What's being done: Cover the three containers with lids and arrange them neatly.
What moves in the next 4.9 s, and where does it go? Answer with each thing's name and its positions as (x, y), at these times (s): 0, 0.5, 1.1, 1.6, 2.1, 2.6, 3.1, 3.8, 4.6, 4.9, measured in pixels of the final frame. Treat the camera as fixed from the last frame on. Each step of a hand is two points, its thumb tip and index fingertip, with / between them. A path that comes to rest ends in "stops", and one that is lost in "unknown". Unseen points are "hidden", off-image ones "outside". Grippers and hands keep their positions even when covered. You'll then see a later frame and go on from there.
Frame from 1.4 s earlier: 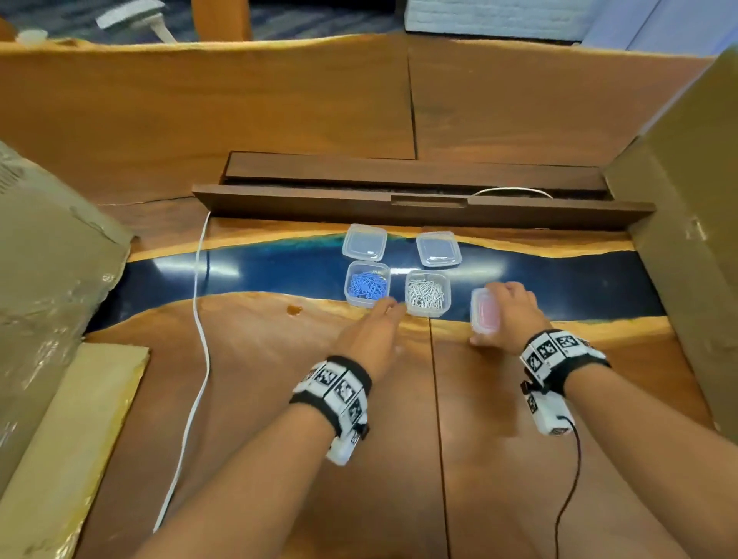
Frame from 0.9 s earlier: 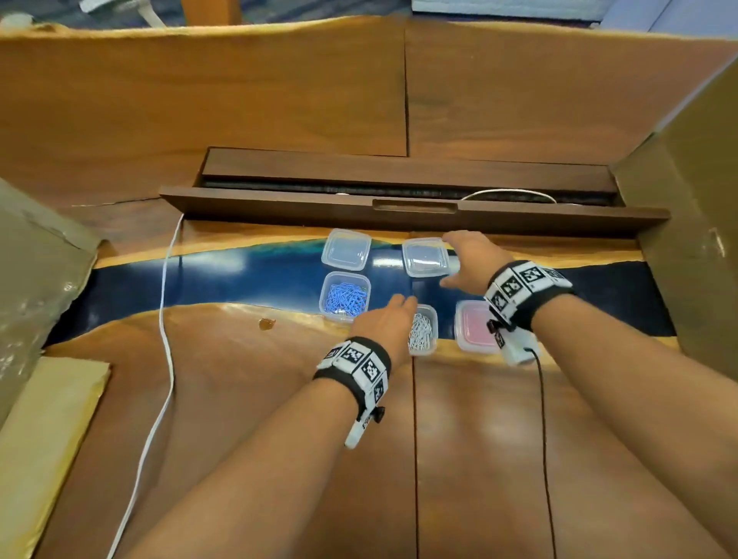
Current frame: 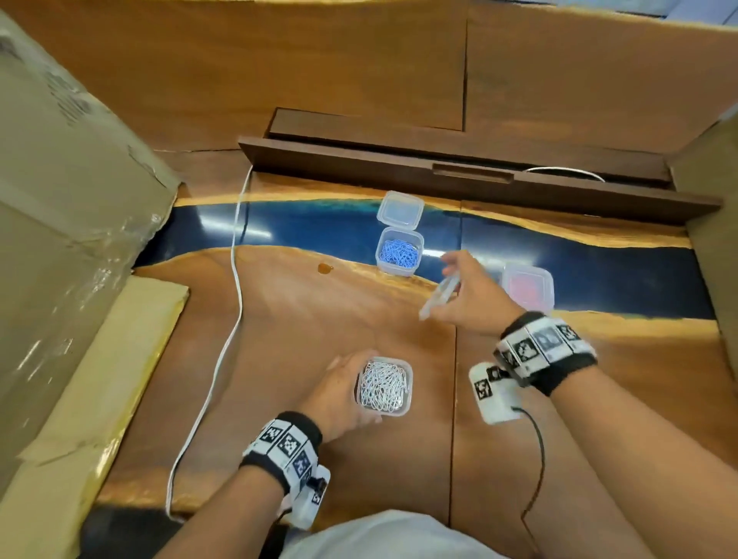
clear container of white paper clips: (384, 386) (380, 413) (362, 418) (368, 405) (369, 406) (381, 402) (464, 286) stops
clear container of blue paper clips: (399, 252) (399, 252) (399, 252) (399, 252) (399, 252) (399, 252) (402, 253) (382, 326) (359, 402) (367, 406)
clear square plastic lid: (441, 295) (378, 412) (359, 418) (366, 403) (367, 403) (380, 399) (465, 282) stops
clear square plastic lid: (400, 210) (400, 210) (400, 210) (400, 210) (400, 210) (400, 210) (400, 210) (395, 211) (382, 364) (364, 405)
left hand: (382, 421)/(381, 353) (377, 448)/(376, 380) (366, 420)/(370, 364) (376, 424)/(372, 360) (376, 431)/(378, 365) (361, 394)/(373, 359) (393, 282)/(403, 228) (379, 342)/(390, 286) (349, 443)/(352, 371) (342, 441)/(343, 370)
right hand: (425, 311)/(438, 260) (388, 449)/(390, 371) (353, 441)/(371, 373) (351, 435)/(375, 366) (357, 431)/(382, 373) (367, 435)/(389, 363) (453, 315)/(468, 266) (386, 234)/(393, 200) (369, 394)/(385, 326) (358, 454)/(376, 378)

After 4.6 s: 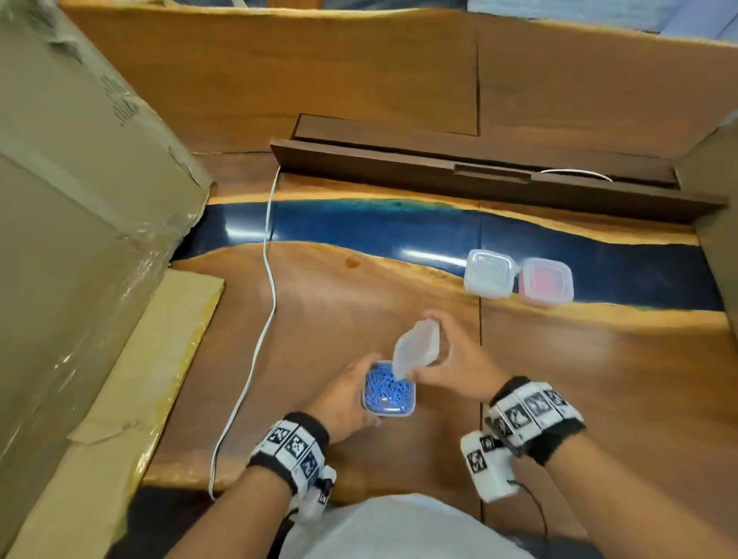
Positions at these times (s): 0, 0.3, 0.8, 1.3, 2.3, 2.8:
lidded clear container with pink contents: (545, 282) (545, 282) (545, 282) (545, 282) (544, 283) (507, 293)
clear container of white paper clips: (489, 275) (489, 275) (489, 275) (489, 275) (489, 275) (467, 286)
clear container of blue paper clips: (389, 390) (397, 395) (391, 393) (387, 395) (422, 275) (422, 279)
clear square plastic lid: (490, 271) (490, 271) (490, 271) (490, 271) (490, 271) (468, 282)
clear square plastic lid: (416, 348) (397, 390) (391, 389) (388, 391) (422, 272) (422, 276)
left hand: (384, 425)/(384, 358) (377, 423)/(376, 356) (387, 414)/(381, 352) (384, 402)/(385, 351) (417, 286)/(414, 251) (416, 287)/(421, 251)
right hand: (407, 375)/(419, 313) (396, 433)/(408, 363) (387, 427)/(399, 353) (374, 415)/(400, 359) (549, 287)/(569, 256) (510, 299)/(519, 262)

